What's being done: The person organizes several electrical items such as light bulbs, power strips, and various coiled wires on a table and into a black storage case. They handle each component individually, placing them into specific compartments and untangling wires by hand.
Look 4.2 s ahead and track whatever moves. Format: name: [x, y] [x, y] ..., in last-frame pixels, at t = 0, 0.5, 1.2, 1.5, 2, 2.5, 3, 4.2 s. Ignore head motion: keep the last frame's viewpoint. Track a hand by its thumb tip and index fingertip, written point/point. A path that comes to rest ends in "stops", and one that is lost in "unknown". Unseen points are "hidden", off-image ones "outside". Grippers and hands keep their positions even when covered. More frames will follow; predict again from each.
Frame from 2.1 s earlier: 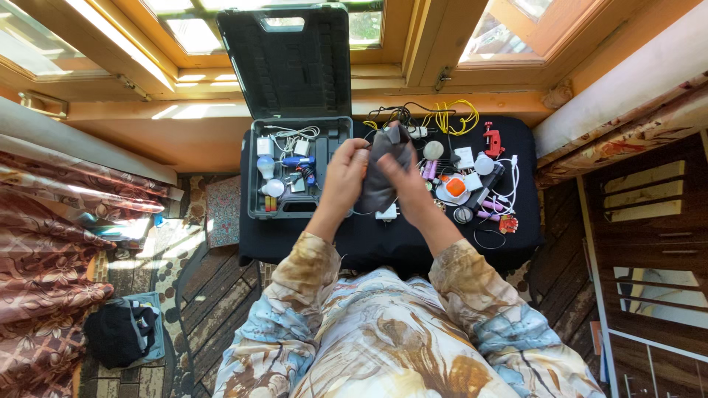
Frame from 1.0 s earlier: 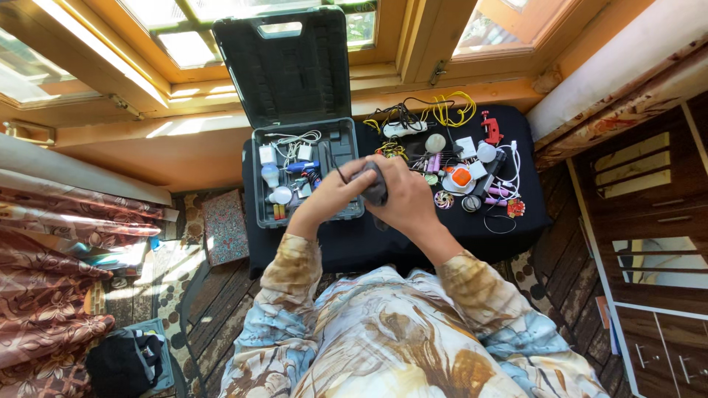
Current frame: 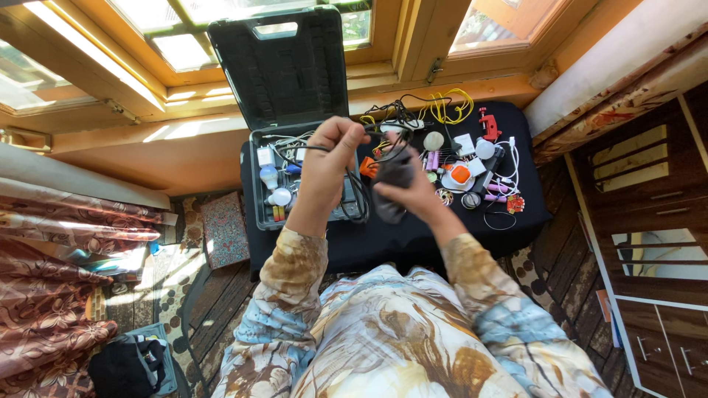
dark gray cloth: [393, 180] [352, 217] [429, 133] [420, 143] [456, 159] [445, 123] [445, 171] [387, 149]
black cable: [345, 171] [342, 175] [365, 132] [396, 140] [363, 122] [407, 124] [312, 140] [359, 171]
left hand: [356, 127]/[359, 136] [325, 135]/[335, 141] [344, 124]/[357, 131] [408, 151]/[410, 105] [341, 106]/[354, 117] [432, 152]/[407, 119] [287, 118]/[302, 127] [370, 158]/[378, 147]
right hand: [379, 187]/[390, 144] [340, 231]/[333, 182] [416, 139]/[425, 110] [408, 151]/[422, 131] [448, 166]/[449, 132] [430, 127]/[446, 109] [436, 186]/[442, 151] [373, 153]/[386, 124]

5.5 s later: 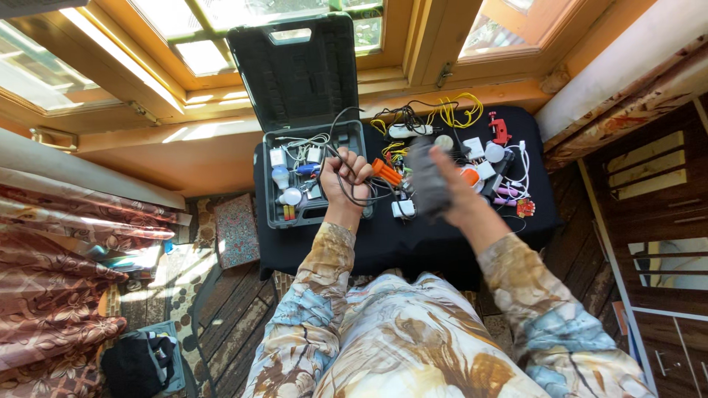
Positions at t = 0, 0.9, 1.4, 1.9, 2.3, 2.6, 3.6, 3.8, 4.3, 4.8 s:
dark gray cloth: [426, 179] [407, 169] [428, 150] [392, 190] [421, 166] [389, 188] [468, 180] [478, 142] [477, 147] [465, 157]
black cable: [352, 168] [357, 184] [367, 193] [372, 174] [382, 167] [370, 160] [377, 151] [404, 145] [435, 113] [413, 119]
left hand: [339, 155]/[341, 159] [367, 165]/[374, 172] [361, 169]/[362, 180] [354, 155]/[385, 152] [377, 165]/[388, 163] [384, 155]/[382, 142] [358, 133]/[368, 135] [381, 126]/[391, 130] [444, 135]/[443, 119] [421, 135]/[427, 133]
right hand: [438, 156]/[420, 160] [395, 201]/[412, 133] [406, 155]/[422, 137] [377, 207]/[381, 172] [403, 175]/[420, 157] [385, 203]/[402, 166] [466, 195]/[463, 163] [470, 168]/[476, 138] [452, 156]/[450, 145] [503, 126]/[480, 121]

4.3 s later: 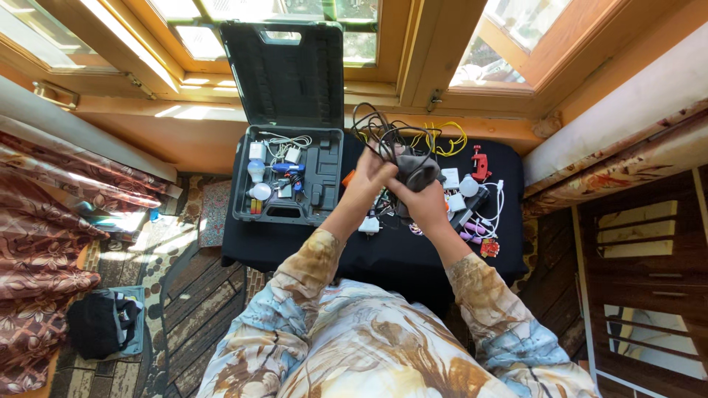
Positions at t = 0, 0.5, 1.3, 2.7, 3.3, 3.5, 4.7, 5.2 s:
dark gray cloth: [415, 175] [407, 183] [414, 130] [335, 174] [360, 180] [339, 202] [395, 215] [390, 214]
black cable: [378, 135] [364, 137] [331, 170] [280, 139] [306, 157] [296, 167] [308, 194] [324, 203]
left hand: [383, 158]/[388, 142] [374, 154]/[381, 153] [338, 177]/[345, 175] [283, 133]/[291, 147] [318, 172]/[327, 159] [312, 159]/[321, 146] [310, 170]/[325, 165] [336, 193]/[343, 185]
right hand: [387, 180]/[392, 169] [441, 159]/[430, 150] [414, 109]/[422, 97] [339, 180]/[335, 150] [339, 183]/[348, 170] [321, 214]/[327, 197] [393, 202]/[403, 197] [396, 204]/[419, 200]

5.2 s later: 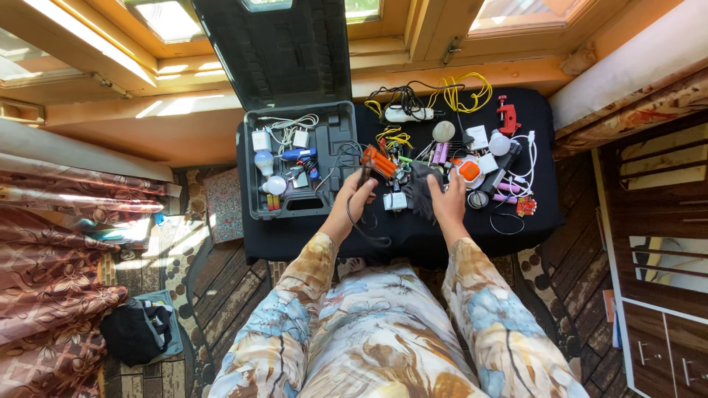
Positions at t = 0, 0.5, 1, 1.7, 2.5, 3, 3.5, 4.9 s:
black cable: [358, 193] [393, 164] [417, 137] [429, 131] [426, 140] [438, 180] [390, 148] [409, 168]
left hand: [371, 181]/[375, 170] [395, 203]/[389, 163] [398, 140]/[398, 124] [390, 144]/[366, 127] [413, 114]/[432, 90] [428, 135]/[421, 144] [374, 114]/[387, 130] [374, 141]/[377, 168]
right hand: [429, 178]/[452, 168] [413, 154]/[407, 150] [450, 137]/[427, 138] [524, 97]/[499, 103] [430, 163]/[423, 163] [431, 154]/[432, 142] [394, 163]/[407, 163] [409, 183]/[418, 157]

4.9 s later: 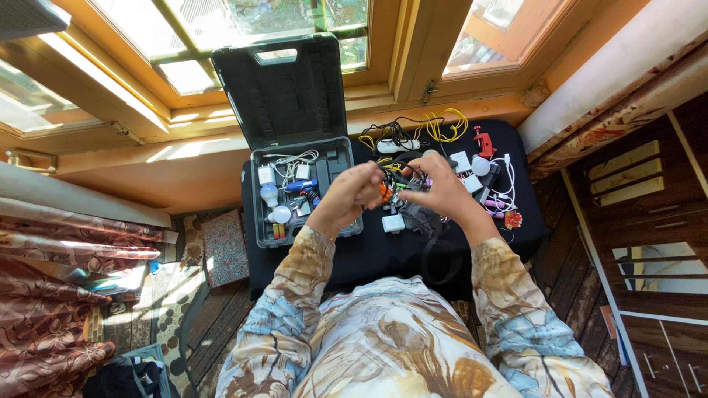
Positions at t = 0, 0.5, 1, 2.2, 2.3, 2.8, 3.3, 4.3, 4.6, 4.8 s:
black cable: [400, 182] [406, 163] [384, 146] [399, 159] [420, 158] [429, 156] [426, 171] [385, 169] [379, 171] [385, 166]
left hand: [369, 162]/[373, 184] [308, 162]/[319, 173] [371, 174]/[387, 181] [378, 159]/[384, 176] [380, 160]/[387, 174] [388, 169]/[387, 170] [388, 170]/[383, 172] [363, 170]/[364, 178] stops
right hand: [402, 196]/[407, 174] [489, 157]/[491, 153] [442, 172]/[426, 164] [447, 180]/[444, 171] [461, 162]/[462, 153] [477, 148]/[492, 120] [470, 164]/[460, 150] [446, 163]/[461, 141] [416, 198]/[426, 167] [426, 187]/[417, 165]

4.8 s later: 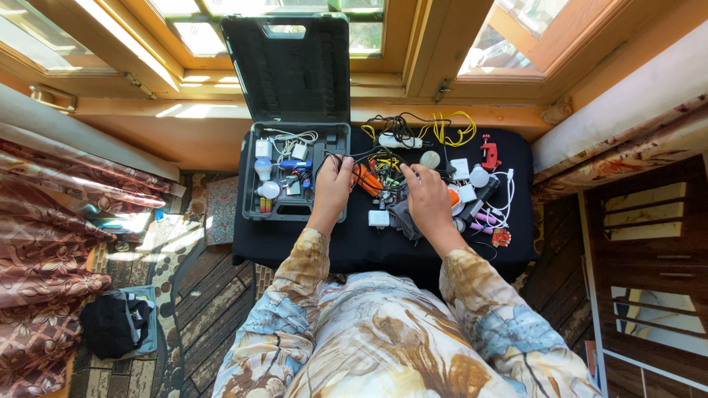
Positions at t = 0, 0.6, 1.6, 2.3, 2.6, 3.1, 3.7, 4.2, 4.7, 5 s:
black cable: [371, 160] [355, 151] [349, 163] [378, 140] [392, 134] [437, 164] [395, 156] [352, 140] [372, 134] [351, 151]
left hand: [349, 158]/[352, 166] [308, 154]/[310, 160] [309, 161]/[313, 167] [377, 182]/[370, 181] [376, 178]/[374, 178] [321, 170]/[314, 175] [282, 144]/[275, 155] [328, 156]/[327, 166] [313, 154]/[312, 162] [328, 158]/[335, 164]
right hand: [410, 188]/[403, 165] [471, 167]/[466, 154] [443, 168]/[463, 142] [386, 164]/[376, 164] [415, 151]/[399, 153] [568, 118]/[566, 128] [517, 158]/[531, 148] [361, 169]/[365, 151] [426, 158]/[429, 150] [382, 161]/[389, 139]

